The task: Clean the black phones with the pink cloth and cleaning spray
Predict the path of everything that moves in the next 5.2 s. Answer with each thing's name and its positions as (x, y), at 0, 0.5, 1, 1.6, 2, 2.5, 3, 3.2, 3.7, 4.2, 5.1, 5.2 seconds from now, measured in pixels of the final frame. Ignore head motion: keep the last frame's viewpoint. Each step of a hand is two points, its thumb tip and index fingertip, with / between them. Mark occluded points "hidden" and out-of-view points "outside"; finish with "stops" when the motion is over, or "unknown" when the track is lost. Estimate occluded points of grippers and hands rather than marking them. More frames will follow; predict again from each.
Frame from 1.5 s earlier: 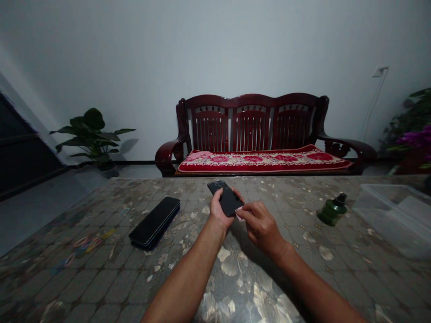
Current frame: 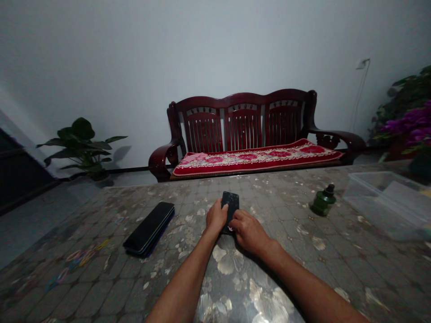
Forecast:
black phone: (230, 209) (231, 212) (230, 216) stops
small pink cloth: (230, 228) (231, 229) (233, 232) (233, 232) (245, 212) (242, 208) (244, 213) (233, 209) (232, 207) (229, 206) (226, 205) (225, 205)
left hand: (227, 206)/(226, 201) (224, 211)/(225, 207) (223, 220)/(224, 216) (224, 223)/(223, 219) (227, 239)/(226, 223) (227, 242)/(230, 226) (229, 241)/(232, 228) (230, 241)/(232, 234) stops
right hand: (237, 229)/(231, 232) (238, 228)/(231, 232) (239, 230)/(232, 235) (239, 230)/(232, 235) (249, 214)/(240, 214) (246, 209)/(241, 211) (246, 213)/(243, 217) (240, 209)/(233, 211) (238, 210)/(231, 212) (235, 206)/(229, 209) (232, 205)/(226, 206) (232, 205)/(225, 206)

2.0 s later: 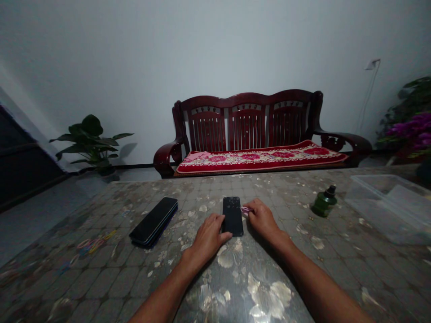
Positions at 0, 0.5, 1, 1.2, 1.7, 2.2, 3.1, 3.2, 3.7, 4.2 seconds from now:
small pink cloth: (246, 210) (243, 206) (244, 210) (235, 207) (234, 205) (231, 204) (227, 202) (227, 203) (229, 201) (231, 199)
left hand: (227, 235)/(227, 220) (228, 238)/(231, 223) (230, 238)/(232, 225) (230, 237)/(233, 230) stops
right hand: (250, 212)/(241, 212) (247, 207)/(242, 209) (246, 211)/(243, 214) (241, 207)/(234, 208) (239, 208)/(232, 209) (237, 204)/(231, 206) (233, 203)/(227, 204) (233, 202)/(227, 204) (235, 202)/(228, 203) (236, 200)/(230, 202)

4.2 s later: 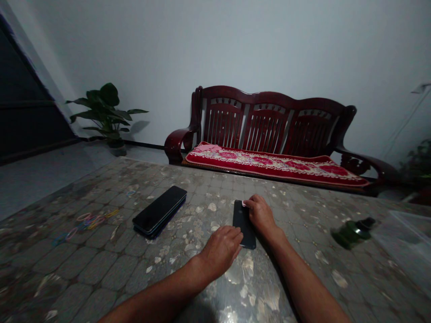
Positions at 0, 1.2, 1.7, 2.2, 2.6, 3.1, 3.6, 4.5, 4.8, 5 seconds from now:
small pink cloth: (244, 204) (242, 206) (244, 209) (244, 213) (246, 217) (248, 220) (246, 220) (246, 221) (247, 218) (244, 224)
right hand: (249, 206)/(241, 206) (250, 209)/(240, 208) (251, 213)/(241, 213) (252, 217)/(241, 218) (254, 222)/(242, 222) (255, 224)/(245, 226) (254, 225)/(244, 226) (254, 225)/(244, 226) (253, 222)/(244, 224) (252, 226)/(243, 228)

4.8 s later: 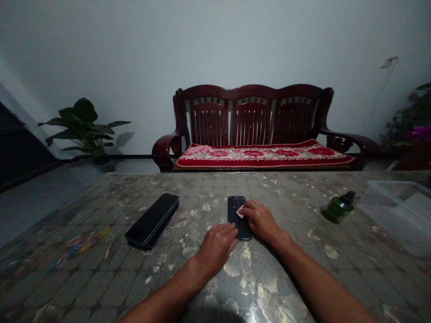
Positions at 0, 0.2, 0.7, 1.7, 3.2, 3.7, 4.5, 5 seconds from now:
small pink cloth: (240, 212) (238, 219) (237, 218) (236, 210) (240, 218) (242, 217) (247, 210) (249, 211)
left hand: (234, 240)/(238, 234) (235, 239)/(239, 234) (234, 241)/(238, 235) (235, 241)/(239, 235) (220, 207)/(237, 202) (232, 207)/(248, 205) (227, 225)/(227, 213) (236, 232)/(227, 218)
right hand: (247, 215)/(239, 218) (246, 219)/(238, 222) (244, 219)/(236, 223) (241, 214)/(233, 217) (248, 223)/(239, 226) (250, 222)/(240, 224) (257, 214)/(246, 214) (257, 214)/(249, 214)

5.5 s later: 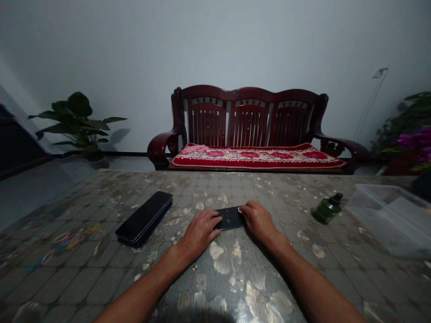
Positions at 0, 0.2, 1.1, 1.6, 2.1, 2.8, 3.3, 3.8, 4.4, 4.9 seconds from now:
small pink cloth: (240, 210) (234, 212) (229, 211) (227, 211) (233, 212) (240, 210) (241, 212) (243, 215) (248, 212) (250, 213)
right hand: (243, 212)/(238, 213) (240, 215)/(233, 215) (234, 213)/(229, 213) (233, 214)/(226, 215) (240, 214)/(232, 215) (248, 213)/(238, 214) (249, 214)/(240, 214) (250, 217)/(241, 217) (254, 215)/(245, 216) (256, 215)/(248, 215)

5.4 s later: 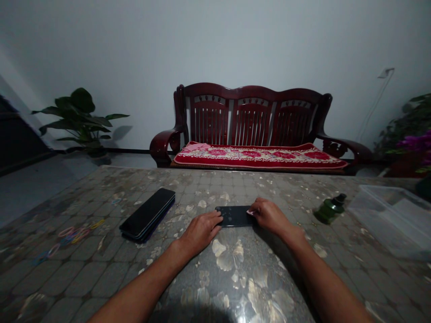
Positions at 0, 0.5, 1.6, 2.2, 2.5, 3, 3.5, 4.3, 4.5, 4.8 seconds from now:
small pink cloth: (250, 212) (247, 211) (240, 211) (235, 213) (242, 208) (241, 207) (237, 210) (234, 218) (244, 210) (236, 217)
left hand: (217, 227)/(223, 221) (217, 227)/(223, 221) (219, 226)/(224, 220) (220, 227)/(223, 221) (220, 226)/(223, 220) (224, 226)/(226, 207) (225, 228)/(225, 211) (225, 227)/(223, 211) stops
right hand: (256, 214)/(248, 215) (253, 212)/(247, 213) (247, 214)/(240, 214) (243, 216)/(235, 217) (248, 211)/(241, 211) (247, 210)/(240, 211) (244, 213)/(236, 214) (244, 221)/(235, 222) (250, 215)/(241, 215) (245, 220)/(235, 221)

